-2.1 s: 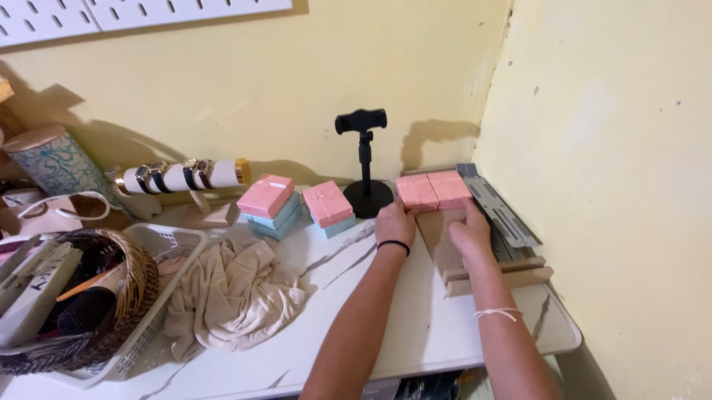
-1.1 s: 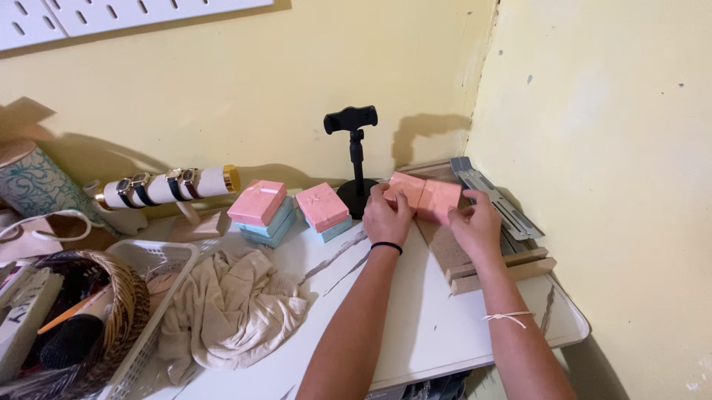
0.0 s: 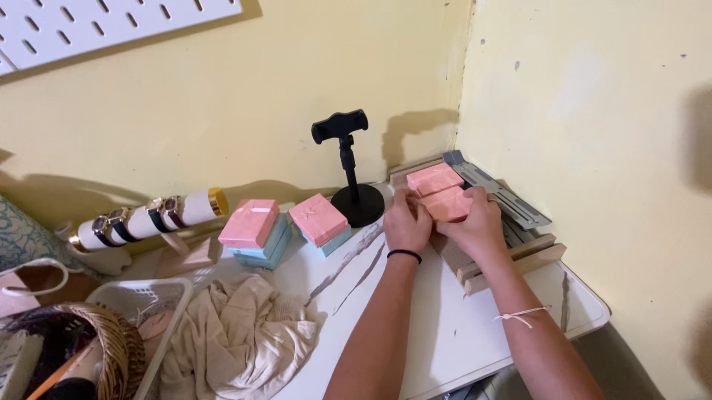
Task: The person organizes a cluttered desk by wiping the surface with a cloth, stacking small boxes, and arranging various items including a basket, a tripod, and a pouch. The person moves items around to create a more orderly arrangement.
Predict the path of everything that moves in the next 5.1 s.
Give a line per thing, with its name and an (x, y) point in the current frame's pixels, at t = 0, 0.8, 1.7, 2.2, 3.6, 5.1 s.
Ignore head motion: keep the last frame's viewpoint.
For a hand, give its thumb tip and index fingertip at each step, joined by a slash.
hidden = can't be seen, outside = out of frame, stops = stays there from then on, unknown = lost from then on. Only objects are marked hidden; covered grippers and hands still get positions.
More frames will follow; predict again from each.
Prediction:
left hand: (418, 205)/(412, 194) (423, 208)/(422, 197) (424, 215)/(411, 186) (438, 213)/(418, 194) (423, 211)/(408, 195) (433, 213)/(413, 183)
right hand: (437, 224)/(467, 194) (446, 216)/(470, 199) (441, 223)/(455, 204) (454, 193)/(458, 166) (460, 212)/(450, 173) (456, 212)/(442, 185)

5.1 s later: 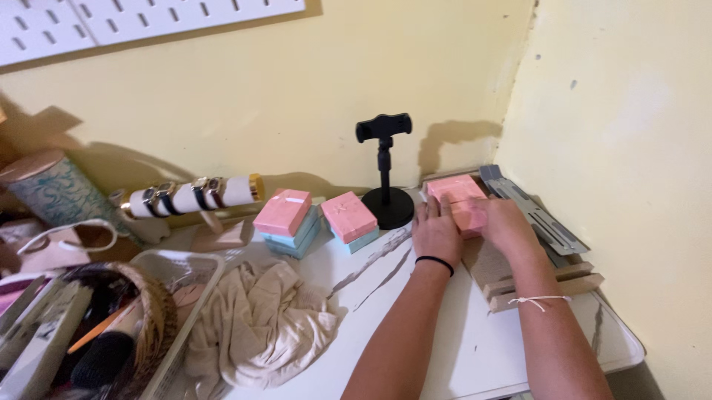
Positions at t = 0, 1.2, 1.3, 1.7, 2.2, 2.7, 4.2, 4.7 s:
pink gift box with ribbon: (348, 216) (350, 204) (344, 201) (337, 201) (356, 213) (358, 220) stops
left hand: (460, 224)/(442, 192) (330, 209)/(315, 198) (349, 214)/(312, 191) (341, 201)/(327, 190) (336, 218)/(339, 192) (344, 228)/(342, 200) (343, 222)/(347, 199) (339, 221)/(343, 197)
right hand: (483, 225)/(471, 197) (349, 228)/(372, 190) (341, 227)/(365, 186) (331, 225)/(358, 185) (364, 219)/(366, 191) stops

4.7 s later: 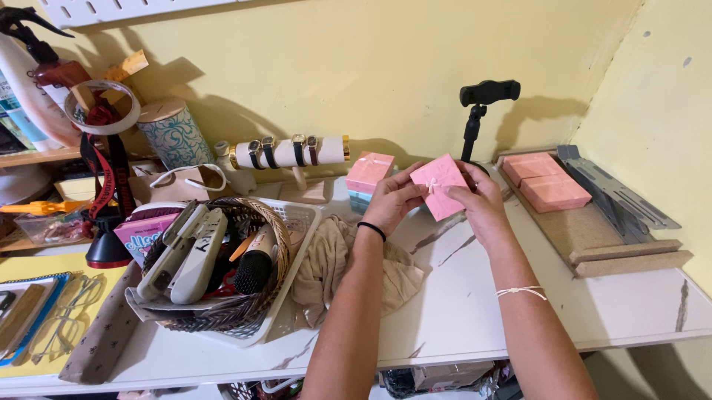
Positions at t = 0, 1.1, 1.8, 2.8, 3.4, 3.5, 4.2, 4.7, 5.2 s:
pink gift box with ribbon: (441, 187) (472, 193) (584, 226) (577, 216) (584, 221) stops
light blue gift box: hidden (428, 190) (428, 190) (428, 190) (437, 193) (445, 201) (446, 216) (449, 219) (452, 204)
beige cloth: (330, 267) (330, 267) (330, 267) (339, 260) (344, 267) (351, 258) stops
left hand: (421, 186)/(422, 165) (454, 191)/(444, 179) (474, 218)/(472, 218) (414, 205)/(407, 199) (419, 195)/(417, 193) (416, 180)/(414, 176) (433, 215)/(434, 192) (439, 223)/(449, 206) (443, 226)/(420, 169)
right hand: (447, 188)/(449, 164) (489, 175)/(493, 173) (555, 242)/(606, 199) (540, 219)/(563, 196) (432, 217)/(464, 176) (431, 222)/(454, 191) (434, 237)/(449, 204) (440, 230)/(447, 211) (445, 227)/(464, 213)

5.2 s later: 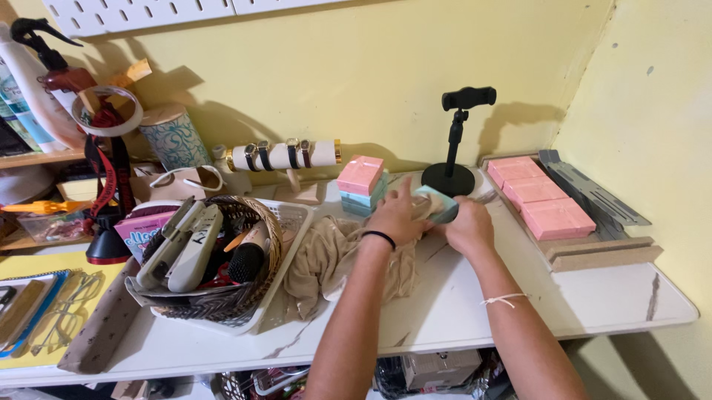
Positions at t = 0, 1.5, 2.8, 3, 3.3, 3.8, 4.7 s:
light blue gift box: (437, 204) (427, 176) (453, 196) (454, 210) (505, 185) (521, 155) (512, 159)
beige cloth: (336, 253) (348, 245) (359, 239) (358, 242) (363, 241) (358, 237) (353, 240)
left hand: (428, 224)/(406, 170) (438, 194)/(425, 189) (448, 191)/(433, 195) (441, 186)/(433, 206) (431, 182)/(420, 204) (437, 187)/(423, 207) (442, 192)/(427, 208)
right hand: (430, 226)/(448, 213) (423, 205)/(442, 199) (468, 181)/(457, 193) (456, 191)/(455, 193) (519, 175)/(521, 176) (538, 153)/(542, 153) (503, 167)/(535, 149)

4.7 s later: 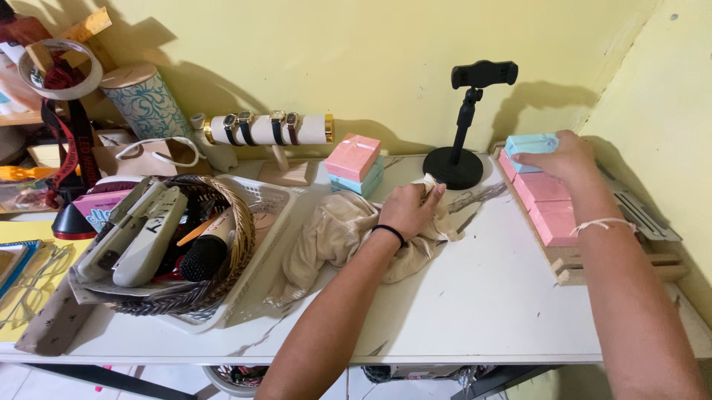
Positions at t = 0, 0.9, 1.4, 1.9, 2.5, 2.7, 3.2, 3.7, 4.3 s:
pink gift box with ribbon: (353, 156) (358, 149) (475, 167) (465, 170) (454, 174) (442, 186) (440, 178) (424, 169) (432, 189)
beige cloth: (343, 233) (365, 222) (333, 234) (351, 235) (356, 236) (358, 237) (356, 237) (359, 239) (389, 245)
left hand: (446, 187)/(428, 203) (373, 168)/(329, 158) (411, 181)/(419, 151) (459, 185)/(451, 143) (411, 163)/(417, 169) (416, 159)/(423, 175) (425, 164)/(413, 163) (404, 162)/(399, 159) (412, 163)/(406, 172)
right hand: (520, 159)/(560, 139) (416, 163)/(407, 174) (522, 140)/(472, 139) (494, 146)/(450, 148) (480, 146)/(463, 155) (449, 157)/(438, 176) (457, 159)/(442, 169) (448, 156)/(447, 165) (441, 159)/(440, 166)

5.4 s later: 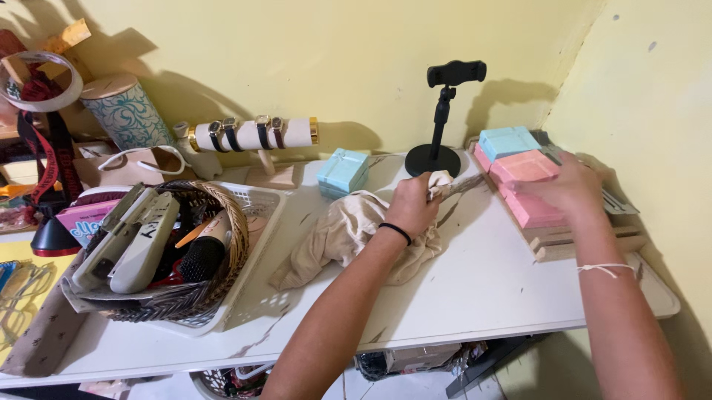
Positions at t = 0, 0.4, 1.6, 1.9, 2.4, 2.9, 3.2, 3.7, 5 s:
light blue gift box: (343, 170) (343, 170) (445, 190) (454, 180) (468, 163) (455, 178) (446, 187) (479, 208) (568, 198)
beige cloth: (354, 231) (350, 231) (344, 239) (347, 233) (343, 233) (340, 234) (345, 234) (344, 237) (366, 239)
left hand: (438, 193)/(435, 181) (441, 197)/(436, 188) (409, 159)/(385, 161) (440, 177)/(432, 152) (455, 205)/(465, 170) (451, 179)/(441, 145) (433, 168)/(433, 152) (394, 155)/(411, 166) (365, 193)/(333, 187)
right hand: (518, 184)/(559, 158) (504, 185)/(544, 171) (483, 155)/(442, 156) (458, 160)/(428, 168) (496, 146)/(458, 154) (468, 156)/(425, 164) (451, 164)/(432, 162) (471, 223)/(477, 165) (479, 200)/(506, 169)

